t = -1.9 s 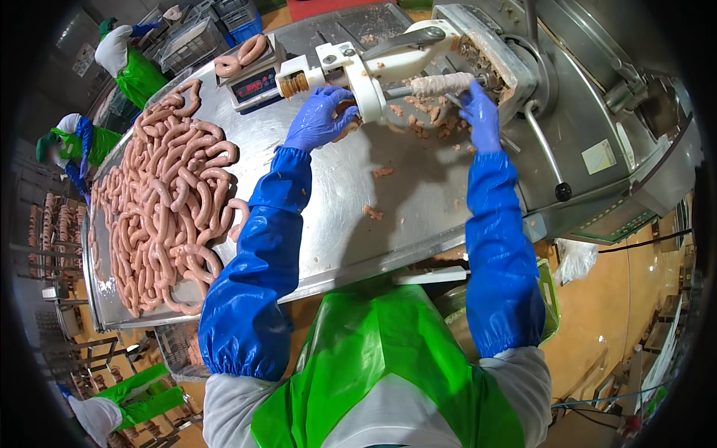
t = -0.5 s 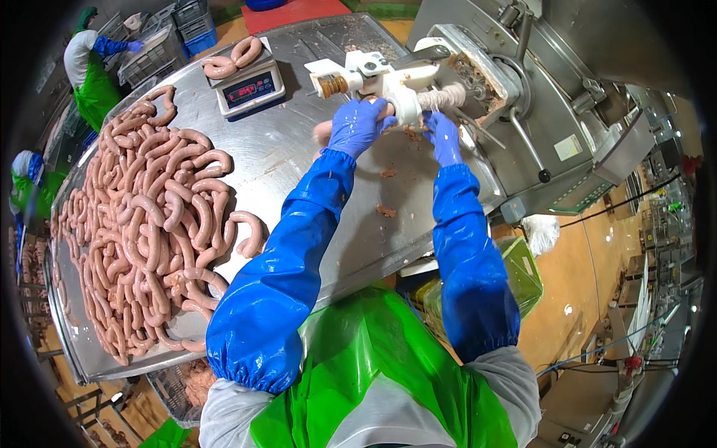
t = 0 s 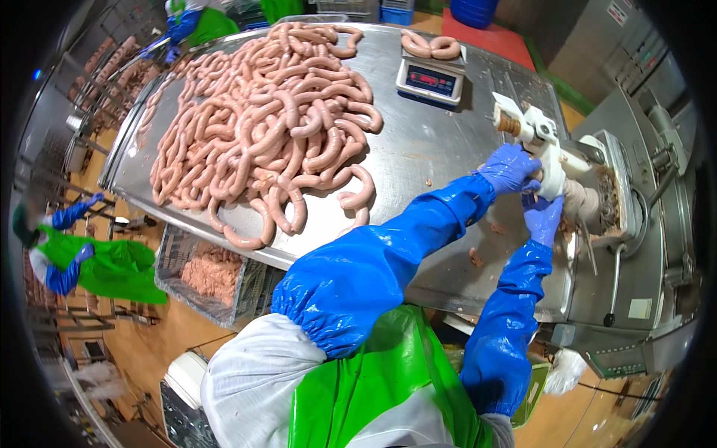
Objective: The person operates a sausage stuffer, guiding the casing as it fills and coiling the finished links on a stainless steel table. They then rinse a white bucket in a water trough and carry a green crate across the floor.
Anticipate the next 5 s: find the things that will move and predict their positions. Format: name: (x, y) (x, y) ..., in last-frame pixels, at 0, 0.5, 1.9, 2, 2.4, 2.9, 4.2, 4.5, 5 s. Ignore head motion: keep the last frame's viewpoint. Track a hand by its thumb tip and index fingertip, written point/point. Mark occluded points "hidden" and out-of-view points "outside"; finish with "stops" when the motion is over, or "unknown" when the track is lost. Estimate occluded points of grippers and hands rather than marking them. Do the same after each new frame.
string of sausage links: (533, 179) (479, 181) (477, 182) (477, 175) (464, 167) (453, 179) (463, 217) (470, 219) (472, 214)
left hand: (532, 185)/(532, 173) (487, 154)/(477, 150) (449, 164)/(442, 156) (473, 210)/(479, 197) (494, 184)/(491, 181) (449, 246)/(470, 224) (524, 186)/(532, 170) (529, 186)/(532, 170) (528, 181)/(530, 166)
right hand: (556, 186)/(545, 173) (549, 183)/(539, 176) (557, 189)/(547, 180) (557, 188)/(546, 180) (555, 181)/(545, 172) (555, 186)/(546, 175) (558, 187)/(549, 178) (578, 218)/(568, 212) (585, 202)/(579, 198)

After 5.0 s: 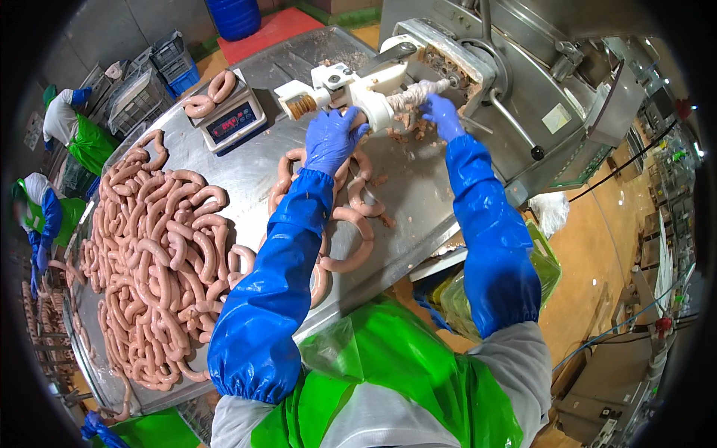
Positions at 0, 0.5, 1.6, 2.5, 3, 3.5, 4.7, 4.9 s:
string of sausage links: (343, 197) (346, 196) (323, 178) (303, 189) (289, 173) (291, 170) (293, 179) (312, 192)
left hand: (363, 127)/(355, 114) (371, 129)/(357, 106) (278, 149)/(277, 146) (268, 157)/(262, 152) (369, 128)/(358, 115) (369, 127)/(356, 116) (366, 132)/(354, 115) (312, 137)/(313, 135)
right hand: (433, 91)/(426, 93) (406, 119)/(396, 117) (397, 110)/(384, 104) (389, 105)/(375, 104) (420, 109)/(412, 107) (434, 94)/(427, 94) (391, 110)/(375, 106) (391, 106)/(376, 103)

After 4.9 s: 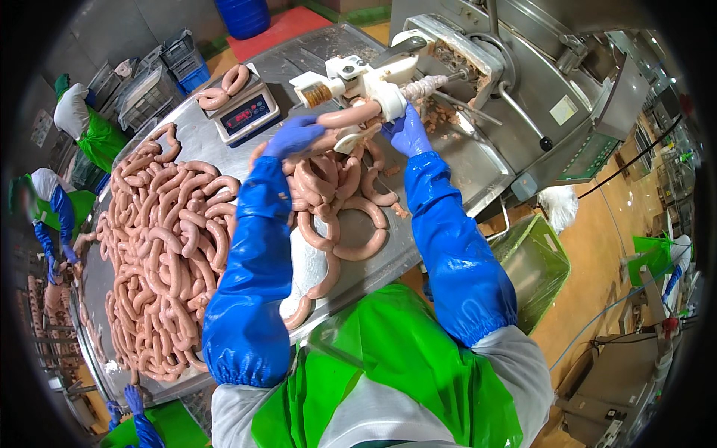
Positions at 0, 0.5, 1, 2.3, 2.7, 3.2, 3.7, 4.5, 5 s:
string of sausage links: (325, 181) (336, 181) (304, 163) (317, 175) (317, 175) (303, 157) (302, 162) (322, 183) (292, 164)
left hand: (326, 126)/(326, 125) (363, 115)/(356, 104) (384, 119)/(372, 98) (177, 372)/(167, 373) (218, 352)/(207, 356) (379, 121)/(370, 100) (381, 120)/(373, 101) (309, 121)/(311, 112) (375, 116)/(368, 98)
right hand: (403, 98)/(389, 94) (403, 98)/(390, 95) (404, 97)/(389, 95) (409, 97)/(393, 96) (409, 96)/(394, 93) (431, 92)/(421, 93) (449, 84)/(442, 86) (401, 97)/(387, 96) (402, 98)/(389, 99)

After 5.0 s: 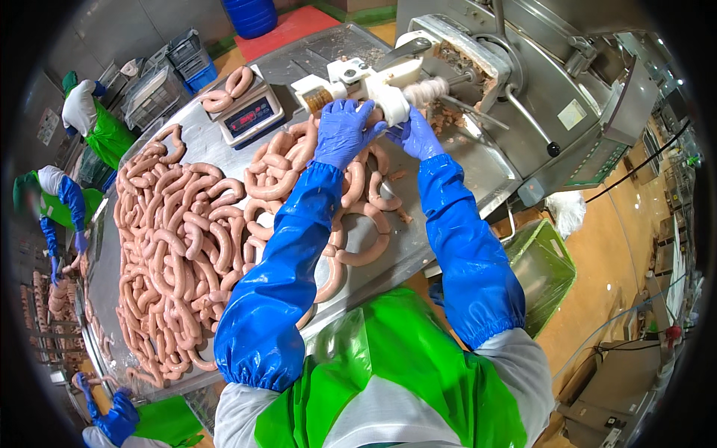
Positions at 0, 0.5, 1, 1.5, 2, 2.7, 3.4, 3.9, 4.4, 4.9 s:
string of sausage links: (297, 168) (297, 171) (304, 169) (296, 173) (316, 183) (303, 172) (320, 184) (298, 174) stops
left hand: (378, 122)/(371, 104) (384, 123)/(372, 112) (383, 120)/(373, 113) (386, 122)/(374, 106) (289, 147)/(285, 147) (385, 128)/(375, 110) (296, 139)/(296, 129) (382, 125)/(373, 109) stops
right hand: (408, 104)/(394, 104) (433, 98)/(426, 99) (445, 93)/(438, 95) (404, 102)/(389, 100) (409, 102)/(394, 101) (409, 104)/(395, 102) (409, 103)/(395, 102) (409, 103)/(397, 103) (440, 95)/(432, 96) (433, 100)/(426, 101)

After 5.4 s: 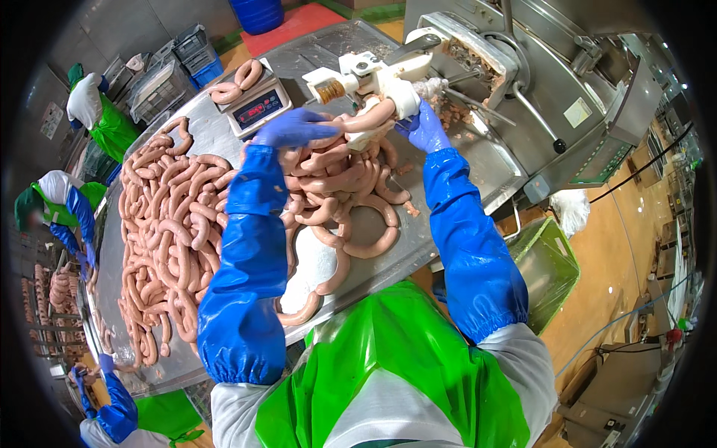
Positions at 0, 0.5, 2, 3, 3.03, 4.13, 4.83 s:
string of sausage links: (332, 179) (296, 165) (301, 164) (311, 183) (311, 183) (302, 192) (317, 178)
left hand: (331, 126)/(327, 127) (378, 115)/(371, 102) (396, 116)/(384, 105) (254, 158)/(256, 133) (251, 160)/(252, 136) (230, 416)/(220, 422) (381, 187)/(396, 177)
right hand: (415, 95)/(401, 95) (414, 92)/(401, 93) (445, 92)/(437, 93) (416, 97)/(403, 97) (417, 97)/(404, 97) (417, 96)/(402, 92) (493, 205)/(494, 196)

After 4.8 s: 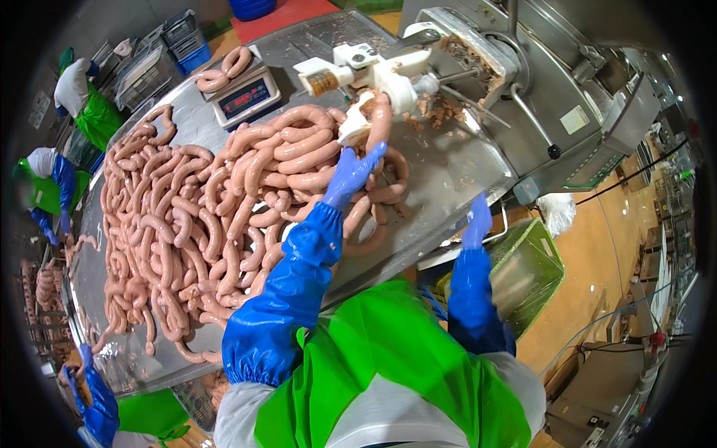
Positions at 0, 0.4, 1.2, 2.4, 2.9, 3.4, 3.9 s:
string of sausage links: (300, 174) (314, 178) (290, 173) (297, 195) (297, 195) (297, 195) (303, 197)
white casing holder attachment: (384, 76) (384, 76) (384, 76) (384, 76) (353, 79) stops
steel lever rod: (479, 110) (479, 110) (479, 110) (479, 110) (433, 143) (412, 141) (412, 141)
sausage end scrap: hidden hidden hidden (260, 141) (244, 124) (183, 177) (253, 173)
left hand: (373, 190)/(388, 179) (364, 134)/(363, 136) (380, 108)/(374, 96) (274, 153)/(276, 146) (258, 136)/(264, 131) (183, 178)/(182, 168) (260, 172)/(268, 151)
right hand: (480, 203)/(481, 195) (452, 290)/(449, 294) (446, 259)/(436, 260) (473, 296)/(470, 290) (429, 153)/(428, 161) (402, 167)/(395, 163) (362, 170)/(363, 134)

